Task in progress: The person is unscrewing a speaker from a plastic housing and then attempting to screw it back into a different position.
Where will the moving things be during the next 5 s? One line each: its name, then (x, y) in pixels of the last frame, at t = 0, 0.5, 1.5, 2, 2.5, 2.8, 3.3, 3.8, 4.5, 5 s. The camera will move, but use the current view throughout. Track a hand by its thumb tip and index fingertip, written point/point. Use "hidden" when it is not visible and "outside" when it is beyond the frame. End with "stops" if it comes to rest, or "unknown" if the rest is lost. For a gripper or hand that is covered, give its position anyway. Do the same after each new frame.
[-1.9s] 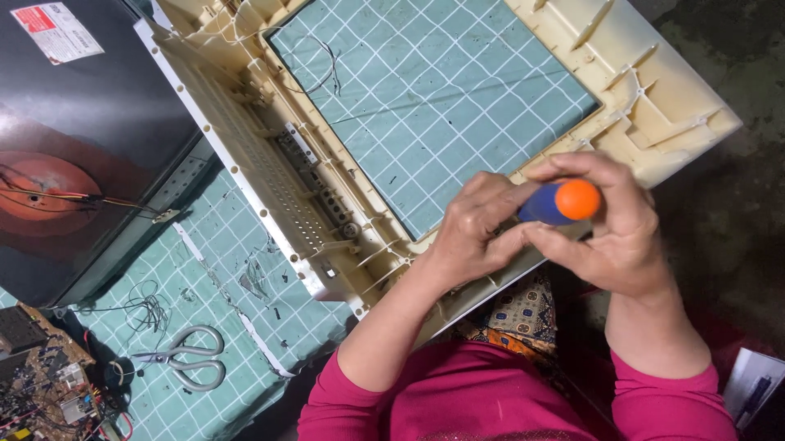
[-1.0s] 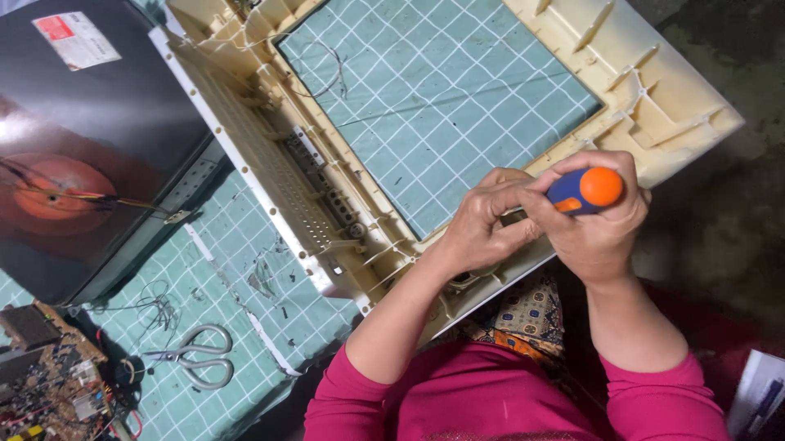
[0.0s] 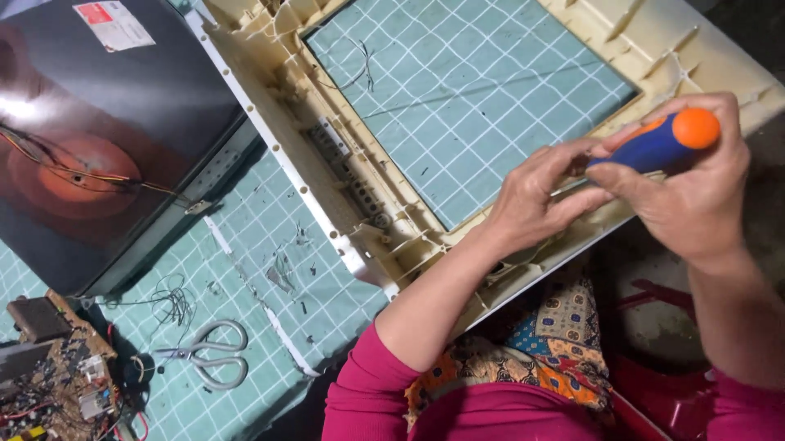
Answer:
blue and orange screwdriver: (635, 152) (617, 139) (618, 170) (612, 162) (610, 159) (602, 154) (593, 155) (603, 138) (602, 146) (598, 146)
left hand: (609, 195)/(603, 151) (601, 187)/(596, 141) (613, 199)/(600, 167) (611, 196)/(600, 161) (605, 190)/(603, 152) (602, 182)/(601, 148) (598, 181)/(596, 147) (601, 179)/(592, 145) (601, 176)/(601, 141) (599, 180)/(595, 147)
right hand: (592, 170)/(663, 117) (597, 169)/(627, 112) (645, 199)/(606, 145) (610, 189)/(616, 121) (620, 169)/(668, 131) (645, 173)/(618, 121) (630, 170)/(645, 137) (604, 154)/(670, 117) (623, 171)/(640, 110) (615, 173)/(632, 116)

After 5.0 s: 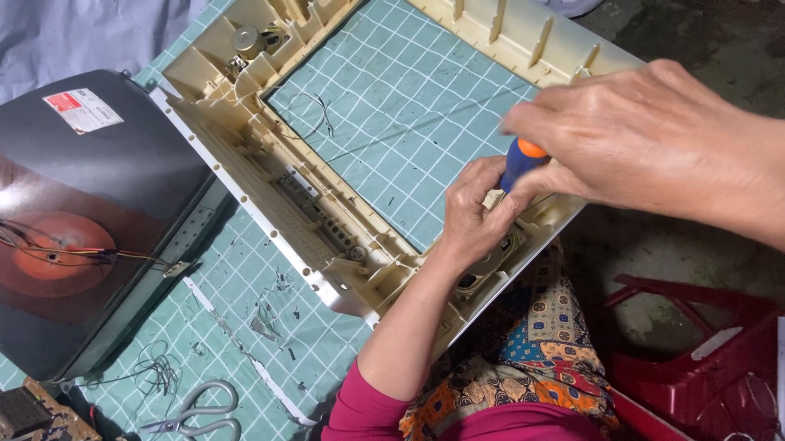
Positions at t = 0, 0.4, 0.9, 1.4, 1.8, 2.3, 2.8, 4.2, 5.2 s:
right hand: (537, 186)/(537, 134) (535, 171)/(576, 132) (546, 177)/(558, 138) (545, 170)/(523, 128) (519, 164)/(575, 125) (540, 171)/(564, 132) (559, 173)/(527, 138) (544, 193)/(503, 164) (508, 172)/(515, 126)

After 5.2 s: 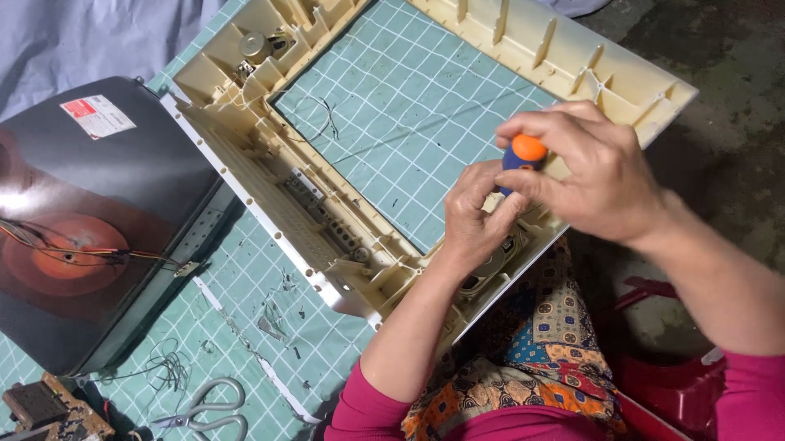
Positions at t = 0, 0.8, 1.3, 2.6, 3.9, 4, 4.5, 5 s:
left hand: (528, 195)/(515, 166) (529, 186)/(507, 175) (538, 189)/(512, 192) (536, 189)/(505, 188) (528, 189)/(500, 193) (533, 193)/(505, 187) (528, 189)/(502, 185) (526, 190)/(501, 197)
right hand: (500, 174)/(506, 129) (496, 122)/(506, 134) (483, 174)/(478, 176) (510, 182)/(470, 158) (476, 181)/(464, 166) (499, 192)/(459, 170) (481, 146)/(488, 142) (471, 164)/(471, 166)

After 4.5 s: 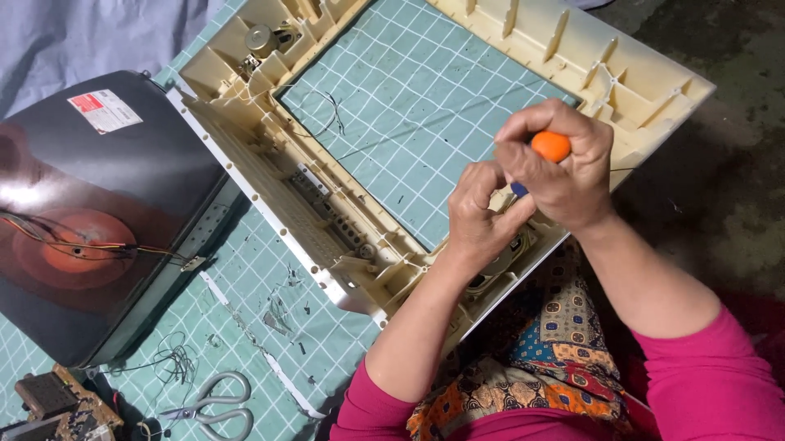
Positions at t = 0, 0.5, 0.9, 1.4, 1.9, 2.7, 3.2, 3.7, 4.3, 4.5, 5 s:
blue and orange screwdriver: (537, 162) (535, 160) (531, 159) (543, 159) (560, 178) (562, 207) (567, 208) (551, 213) (562, 210) (555, 205) (545, 182)
left hand: (539, 188)/(512, 182) (538, 190)/(511, 196) (542, 191)/(508, 192) (538, 199)/(520, 200) (539, 210)/(520, 184) (533, 232)/(532, 191) (529, 231)/(534, 191) (524, 233)/(521, 207) (532, 229)/(518, 192) (534, 225)/(519, 191) (525, 217)/(520, 188)
right hand: (494, 143)/(501, 139) (483, 162)/(483, 164) (506, 180)/(478, 164) (496, 158)/(498, 155) (522, 178)/(529, 170) (522, 206)/(527, 196) (531, 235)/(528, 221) (525, 235)/(501, 203) (520, 208)/(530, 197) (518, 209)/(525, 192) (509, 188)/(513, 174)

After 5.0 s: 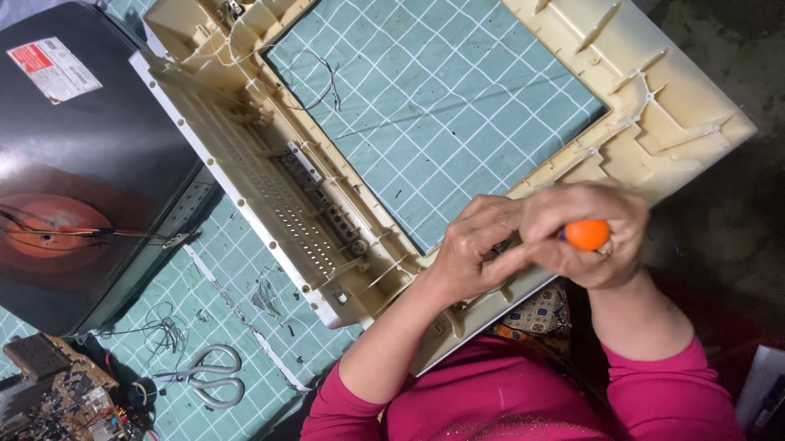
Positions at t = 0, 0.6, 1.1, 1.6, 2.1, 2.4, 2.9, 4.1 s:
blue and orange screwdriver: (570, 234) (564, 251) (591, 251) (573, 251) (565, 256) (575, 257) (566, 248) (550, 246)
left hand: (538, 252)/(537, 218) (544, 257)/(533, 230) (550, 263)/(548, 225) (547, 256)/(541, 226) (559, 256)/(539, 233) (552, 251)/(535, 233) (559, 250)/(538, 232) (541, 242)/(524, 236)
right hand: (533, 257)/(540, 239) (536, 293)/(528, 273) (572, 264)/(583, 245) (549, 298)/(535, 280) (538, 276)/(531, 255) (558, 309)/(542, 297) (541, 261)/(527, 247) (518, 292)/(507, 273)

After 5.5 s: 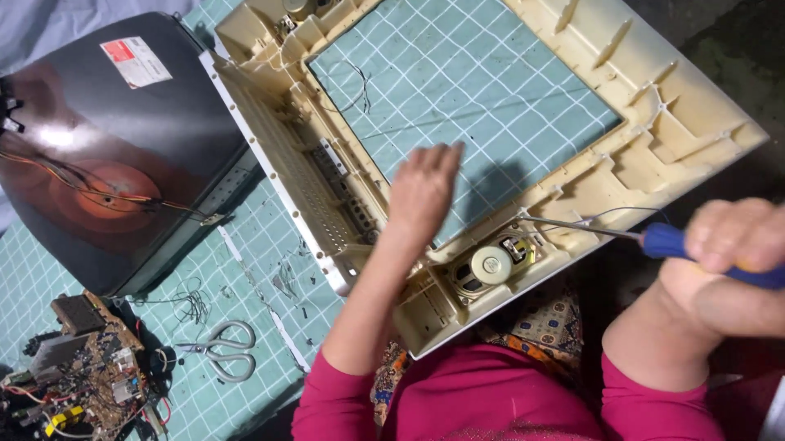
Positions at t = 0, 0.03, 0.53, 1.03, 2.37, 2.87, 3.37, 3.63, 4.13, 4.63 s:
blue and orange screwdriver: (662, 240) (669, 244) (654, 263) (671, 278) hidden hidden hidden (609, 302) (653, 303) (686, 304)
small dark screw: hidden hidden hidden hidden (457, 271) (452, 282) (460, 286) (459, 284) (463, 278) (503, 272)
left hand: (450, 164)/(458, 138) (437, 159)/(446, 131) (381, 161)/(375, 167) (381, 173)/(378, 172) (448, 276)/(458, 258) (446, 286)/(455, 272) (455, 289)/(464, 276) (453, 288)/(462, 276) (451, 282)/(464, 269) (443, 275)/(452, 259)
right hand: outside/(753, 267) outside/(766, 275) outside/(747, 267) outside/(756, 287) unknown

